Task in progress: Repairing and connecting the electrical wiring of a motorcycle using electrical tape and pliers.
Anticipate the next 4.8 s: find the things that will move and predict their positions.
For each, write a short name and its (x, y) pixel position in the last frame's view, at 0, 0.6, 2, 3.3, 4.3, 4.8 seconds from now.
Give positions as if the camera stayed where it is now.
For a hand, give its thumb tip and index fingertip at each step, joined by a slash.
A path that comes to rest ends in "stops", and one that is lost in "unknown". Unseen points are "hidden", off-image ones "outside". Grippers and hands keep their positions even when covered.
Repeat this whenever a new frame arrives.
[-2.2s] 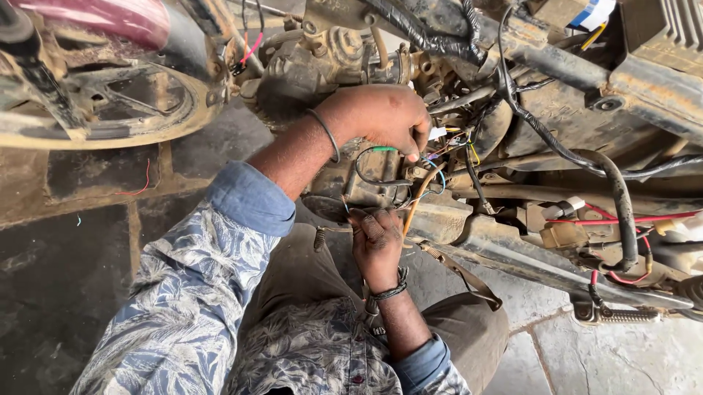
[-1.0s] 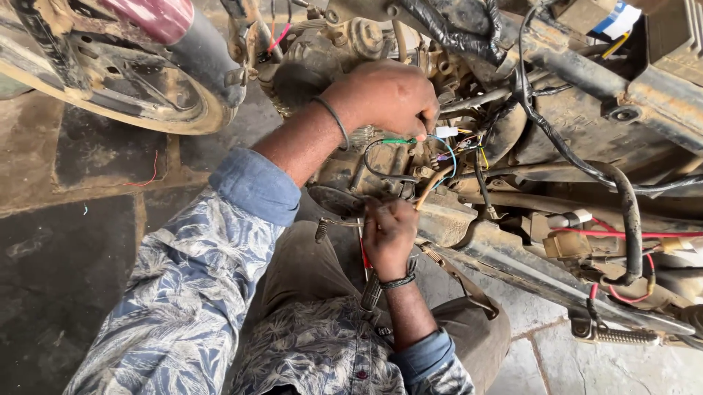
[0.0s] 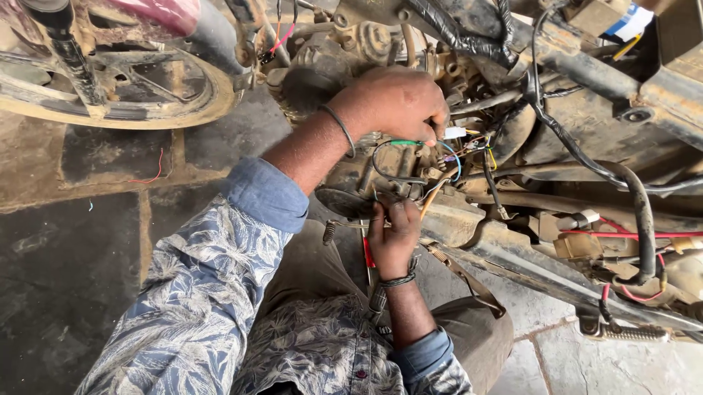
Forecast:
short blue wire: (457, 165) (454, 163) (451, 164) (443, 168) stops
right hand: (378, 206)/(378, 197) (372, 211)/(370, 206) (368, 205)/(369, 198) (364, 208)/(365, 204) (368, 204)/(372, 204) (358, 209)/(366, 219)

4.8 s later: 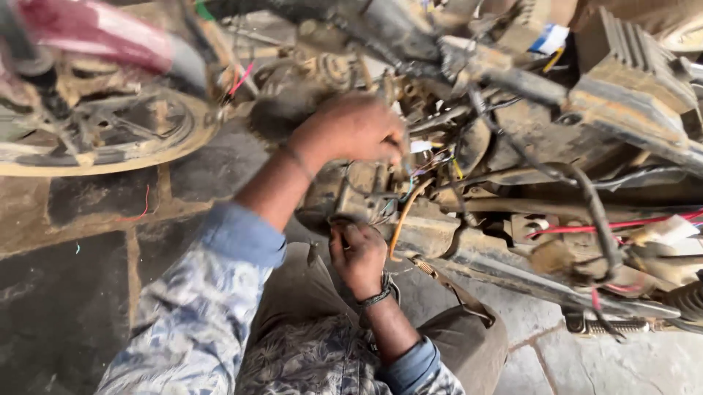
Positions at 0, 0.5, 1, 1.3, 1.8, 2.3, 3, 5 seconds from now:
stripped-down motorcycle: (472, 145) (472, 145) (472, 145) (472, 145) (472, 145) (472, 145) (472, 145) outside
short blue wire: (410, 181) (406, 178) (409, 175) (429, 167) (505, 291) (681, 314) outside hidden
black wire with green connector: (363, 161) (359, 161) (369, 161) (391, 153) hidden hidden hidden hidden
left hand: (395, 162)/(401, 154) (390, 162)/(397, 154) (389, 160)/(399, 150) (380, 161)/(397, 143) (400, 196)/(412, 184) (375, 167)/(371, 166) (385, 165)/(382, 160) outside
right hand: (338, 228)/(347, 237) (336, 237)/(337, 233) (342, 232)/(343, 228) (398, 265)/(400, 261) (648, 389)/(648, 385) outside outside outside/(698, 35)

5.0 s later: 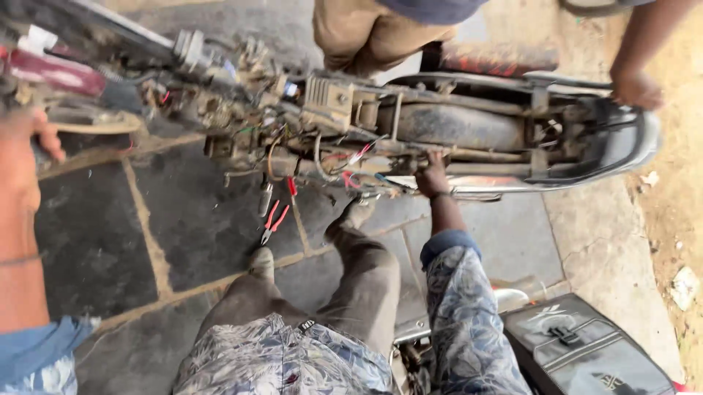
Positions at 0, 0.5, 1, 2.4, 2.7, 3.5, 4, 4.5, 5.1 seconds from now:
stripped-down motorcycle: (294, 123) (238, 163) (214, 180) (312, 236) (313, 239) (234, 152) stops
short blue wire: hidden hidden (474, 286) hidden hidden hidden hidden hidden (218, 246)
right hand: (413, 167)/(412, 163) (461, 204)/(455, 196) (496, 231)/(480, 214) (369, 309)/(378, 298) (325, 275)/(328, 266) (285, 230)/(282, 225) (211, 223)/(227, 211) (221, 235)/(227, 229) (211, 239)/(212, 235)

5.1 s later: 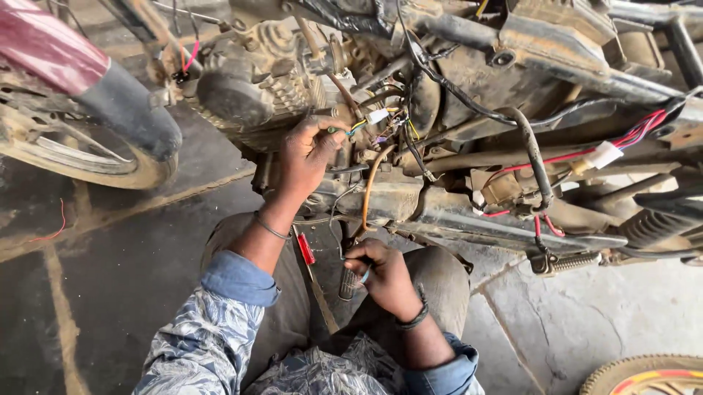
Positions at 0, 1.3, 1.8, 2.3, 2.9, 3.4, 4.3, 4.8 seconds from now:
short blue wire: (364, 275) (381, 280) (349, 301) (353, 312) (378, 266) (370, 250) (315, 318) (341, 194)
black wire with green connector: (343, 132) (327, 129) stops
left hand: (345, 135)/(345, 131) (328, 179)/(327, 184) (324, 159)/(323, 148) (322, 162)/(324, 157) (330, 174)/(321, 169) (372, 269)/(376, 231) (347, 249)/(343, 246) (327, 211)/(324, 216)
right hand: (348, 265)/(350, 258) (452, 239)/(450, 244) (348, 288)/(356, 286) (340, 300)/(353, 299) (408, 260)/(416, 240) (390, 257)/(392, 250) (352, 260)/(351, 258) (365, 232)/(372, 213)

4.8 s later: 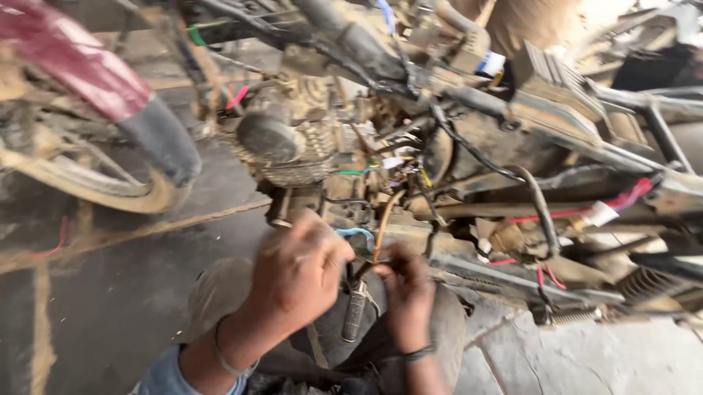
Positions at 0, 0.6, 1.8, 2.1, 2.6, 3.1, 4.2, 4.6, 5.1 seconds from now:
short blue wire: (354, 233) hidden (338, 281) (348, 274) (347, 280) (345, 282) stops
left hand: (345, 248)/(342, 252) (338, 278)/(330, 278) (334, 285)/(328, 287) (331, 288)/(330, 289) (336, 294)/(335, 285) (335, 291)/(324, 286) (336, 293)/(332, 282) (337, 296)/(332, 278) (337, 286)/(328, 284)
right hand: (371, 273)/(379, 254) (400, 307)/(395, 291) (332, 299)/(336, 278) (338, 292)/(338, 284) (343, 286)/(348, 279) (347, 296)/(341, 285) (344, 291)/(347, 285) stops

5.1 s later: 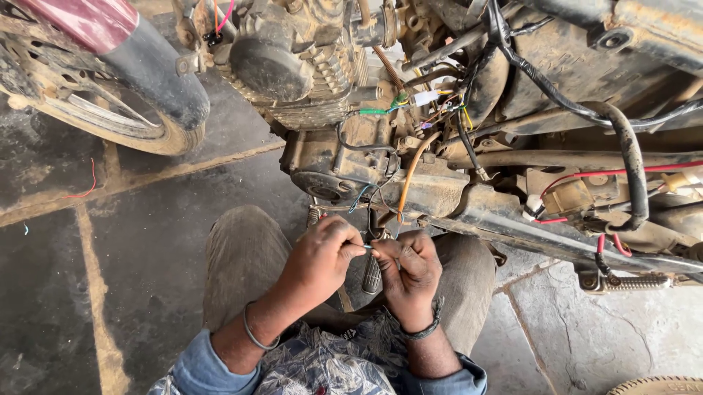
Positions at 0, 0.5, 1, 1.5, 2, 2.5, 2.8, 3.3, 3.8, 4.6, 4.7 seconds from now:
short blue wire: (368, 247) (372, 246) (360, 250) (384, 246) (383, 262) (365, 222) (366, 218) (362, 212) (355, 203) stops
black wire with green connector: (372, 111) (372, 111) (372, 111) (372, 111) (397, 132) (396, 138) stops
left hand: (363, 248)/(353, 245) (361, 247)/(365, 240) (366, 248)/(366, 250) (383, 217)/(370, 205) (391, 123)/(401, 119) (389, 132)/(399, 124) (392, 133)/(398, 125) (393, 135)/(400, 129) stops
right hand: (371, 251)/(375, 243) (375, 255)/(377, 251) (366, 261)/(370, 255) (387, 254)/(388, 247) (432, 209)/(434, 210) (411, 150)/(417, 149) (411, 148)/(416, 146) (412, 146)/(416, 142) (410, 151)/(416, 147) stops

